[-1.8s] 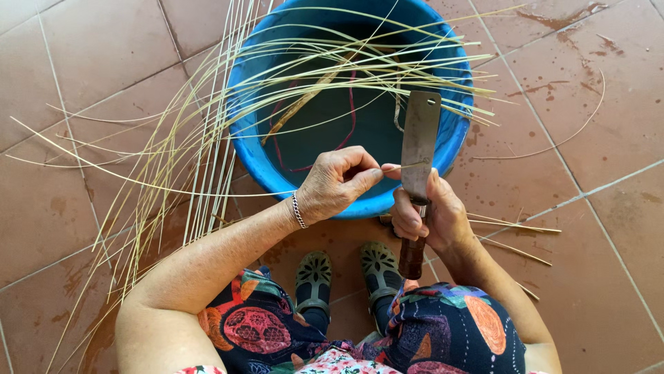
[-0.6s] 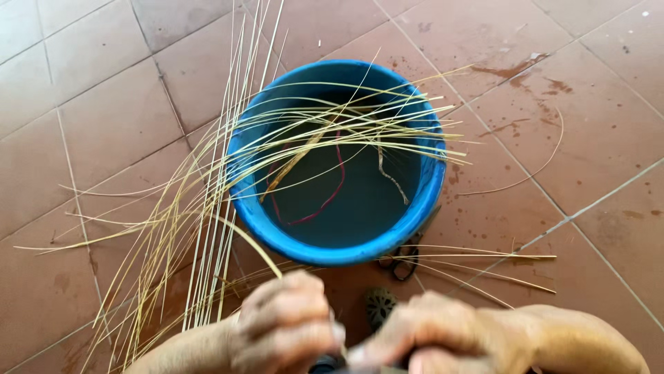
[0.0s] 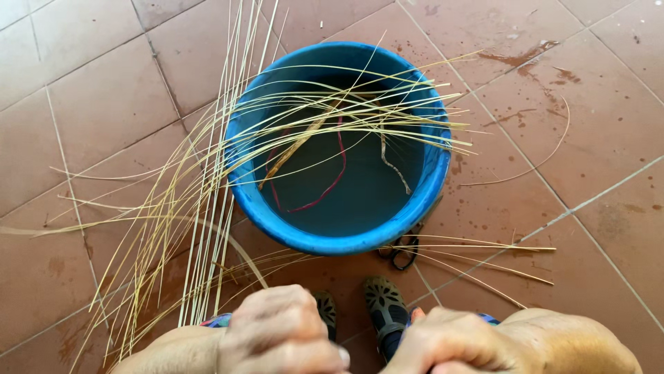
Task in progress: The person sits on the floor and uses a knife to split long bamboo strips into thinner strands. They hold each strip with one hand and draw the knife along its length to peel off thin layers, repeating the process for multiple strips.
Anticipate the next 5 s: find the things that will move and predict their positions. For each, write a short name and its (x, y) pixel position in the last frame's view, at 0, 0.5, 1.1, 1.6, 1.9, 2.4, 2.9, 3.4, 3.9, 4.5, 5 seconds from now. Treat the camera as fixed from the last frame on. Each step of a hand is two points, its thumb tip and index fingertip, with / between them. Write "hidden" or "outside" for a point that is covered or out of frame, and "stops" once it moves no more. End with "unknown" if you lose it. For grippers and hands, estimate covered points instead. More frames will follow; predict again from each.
cleaver knife with wooden handle: hidden (469, 225) (457, 166) (463, 152) (493, 162) (375, 200) (371, 199) (400, 171) (390, 184) (398, 194) (411, 174)
long pale bamboo strip: (241, 251) (235, 253) (278, 217) (297, 208) (319, 192) (346, 191) (347, 192) (330, 175) (333, 180) (324, 193) (312, 171)
left hand: (348, 367)/(345, 352) (344, 283)/(336, 278) (339, 231)/(336, 226) (332, 210)/(329, 207) (331, 193)/(326, 190) (352, 196)/(344, 194) (352, 196)/(345, 195) (332, 178)/(329, 178) (334, 185)/(331, 183) (324, 199)/(326, 196) (311, 172)/(311, 172)
right hand: (447, 370)/outside (497, 229)/(434, 221) (483, 150)/(438, 150) (487, 136)/(454, 137) (521, 151)/(465, 126) (388, 184)/(358, 188) (387, 185)/(360, 193) (414, 151)/(382, 159) (399, 154)/(373, 165) (405, 166)/(382, 172) (426, 151)/(391, 149)

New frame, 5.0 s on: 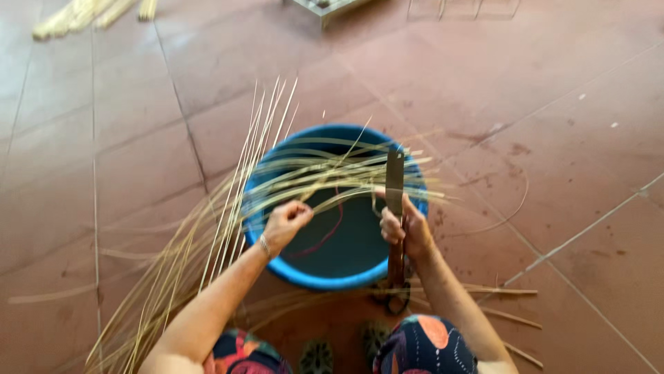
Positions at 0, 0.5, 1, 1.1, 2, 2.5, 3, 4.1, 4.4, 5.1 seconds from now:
cleaver knife with wooden handle: (395, 213) (374, 215) (368, 325) (359, 372) (435, 306) (431, 244) (429, 225) (460, 217) (458, 219) (418, 222)
long pale bamboo strip: (311, 211) (348, 208) (307, 310) (283, 332) (355, 323) (347, 283) (342, 251) (335, 220) (335, 219) (351, 207)
left hand: (311, 214)/(311, 214) (349, 212)/(343, 211) (341, 344)/(331, 340) (332, 360)/(323, 354) (361, 331)/(363, 320) (349, 291)/(346, 284) (338, 259)/(337, 253) (328, 225)/(331, 222) (329, 226)/(332, 223) (352, 210)/(348, 207)
right hand: (406, 192)/(377, 191) (389, 200)/(360, 202) (413, 323)/(382, 352) (413, 359)/outside (461, 292)/(406, 302) (454, 223)/(414, 226) (446, 201)/(414, 202) (477, 197)/(457, 199) (473, 200)/(452, 200) (434, 206)/(396, 199)

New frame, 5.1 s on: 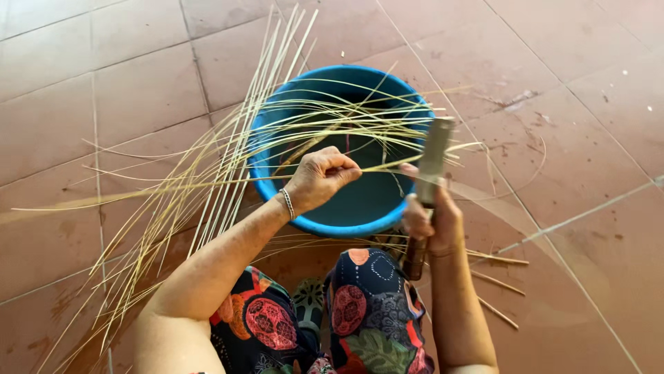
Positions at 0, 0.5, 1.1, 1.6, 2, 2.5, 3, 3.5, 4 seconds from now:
cleaver knife with wooden handle: (427, 192) (413, 247) (373, 333) (380, 321) (441, 254) (436, 213) (452, 199) (454, 194) (468, 197)
long pale bamboo strip: (359, 171) (379, 240) (263, 259) (238, 228) (363, 275) (366, 227) (355, 201) (346, 189) (332, 185)
left hand: (359, 175)/(355, 172) (374, 239)/(375, 233) (280, 263)/(238, 298) (280, 295)/(268, 306) (365, 272)/(360, 260) (363, 235)/(359, 227) (350, 209)/(350, 204) (341, 196)/(345, 192) (328, 190)/(328, 188)
right hand: (447, 177)/(406, 167) (437, 249)/(398, 254) (410, 347)/(371, 350) (408, 348)/(384, 358) (469, 243)/(422, 238) (459, 193)/(427, 187) (473, 178)/(444, 177) (472, 172)/(451, 173) (486, 177)/(469, 176)

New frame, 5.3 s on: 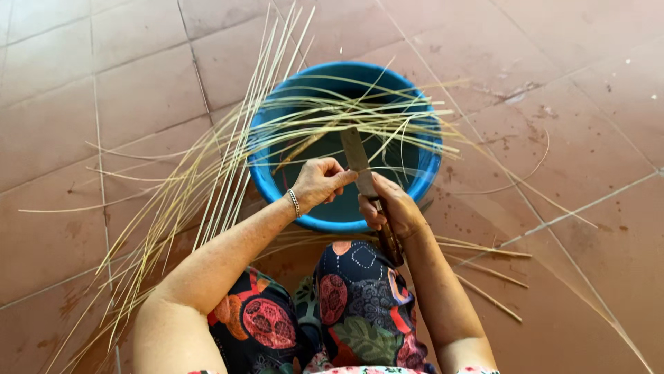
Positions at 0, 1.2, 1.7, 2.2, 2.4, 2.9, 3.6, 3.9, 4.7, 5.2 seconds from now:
cleaver knife with wooden handle: (369, 192) (346, 216) (323, 229) (391, 206) (400, 193) (347, 154) (470, 179) (462, 187) (449, 225) (445, 207)
long pale bamboo strip: (355, 175) (344, 138) (304, 132) (265, 127) (250, 124) (294, 171) (240, 170) (234, 163) (365, 167) (372, 143)
left hand: (354, 174)/(343, 181) (349, 144)/(346, 146) unknown
right hand: (380, 173)/(360, 181) (327, 186)/(315, 194) (320, 222)/(310, 223) (394, 197)/(375, 195) (414, 179)/(382, 173) (333, 152)/(329, 159) (456, 169)/(457, 174) (445, 182)/(448, 187) (445, 214)/(441, 197) (463, 189)/(420, 183)

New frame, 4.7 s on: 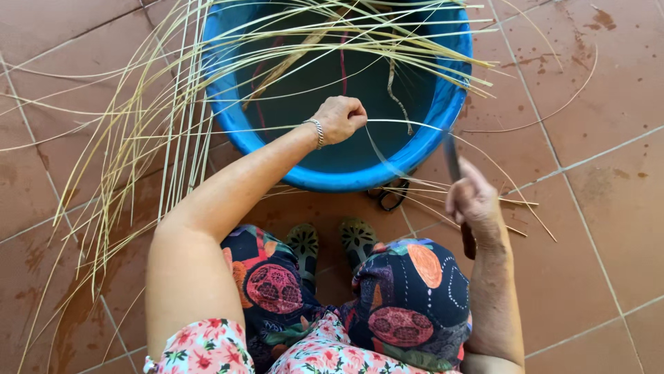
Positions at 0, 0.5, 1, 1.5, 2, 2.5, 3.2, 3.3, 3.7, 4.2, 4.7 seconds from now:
cleaver knife with wooden handle: (459, 192) (460, 179) (401, 154) (385, 143) (511, 183) (518, 268) (470, 237) (459, 237) (449, 217) (470, 204) (506, 170)
long pale bamboo strip: (365, 121) (376, 98) (378, 118) (374, 114) (329, 66) (276, 72) (310, 82) (322, 110) (328, 118) (374, 208) (361, 172)
long tan bamboo strip: (350, 197) (350, 197) (350, 197) (350, 197) (350, 197) (350, 197) (350, 197) (350, 197) (343, 211) (338, 216) (344, 179)
short thin bamboo shaving: hidden hidden hidden (476, 185) (562, 250) (526, 323) (484, 286) stops
left hand: (365, 122)/(361, 121) (371, 111)/(372, 106) (377, 123)/(371, 120) (375, 122)/(369, 122) (326, 59)/(326, 60) (276, 76)/(272, 76) (297, 104)/(304, 94) (311, 119)/(316, 116) (337, 143)/(340, 141) (371, 210)/(373, 203) (356, 179)/(354, 176)
right hand: (456, 181)/(451, 160) (483, 160)/(432, 150) (415, 125)/(391, 150) (395, 124)/(380, 138) (535, 173)/(502, 159) (553, 260)/(522, 247) (465, 223)/(463, 226) (454, 216)/(452, 219) (443, 203)/(441, 209) (460, 193)/(458, 190) (487, 156)/(479, 146)

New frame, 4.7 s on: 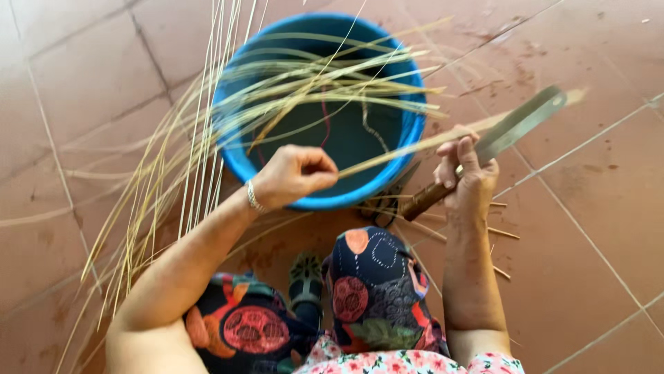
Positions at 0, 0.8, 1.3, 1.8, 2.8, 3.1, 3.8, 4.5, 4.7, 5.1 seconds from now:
cleaver knife with wooden handle: (482, 154) (426, 149) (443, 168) (439, 177) (487, 162) (393, 176) (386, 205) (378, 215) stops
long pale bamboo strip: (338, 175) (332, 149) (313, 125) (271, 70) hidden hidden hidden hidden hidden hidden
long tan bamboo strip: (332, 187) (334, 193) (359, 200) (359, 199) (305, 160) (257, 197) (200, 203) (190, 208) stops
left hand: (334, 183)/(333, 180) (328, 155)/(329, 155) (309, 123)/(311, 124) (276, 79)/(282, 69) (214, 190)/(216, 178) (327, 196)/(333, 155) (337, 181)/(340, 178) (348, 192)/(346, 189) (348, 192)/(344, 194) (351, 194)/(347, 196)
right hand: (461, 143)/(452, 135) (400, 151)/(405, 146) (423, 164)/(425, 162) (420, 176)/(426, 169) (492, 148)/(457, 131) (384, 169)/(367, 157) (404, 199)/(367, 170) (396, 200)/(355, 181) (398, 204)/(357, 183) (401, 205)/(360, 187)

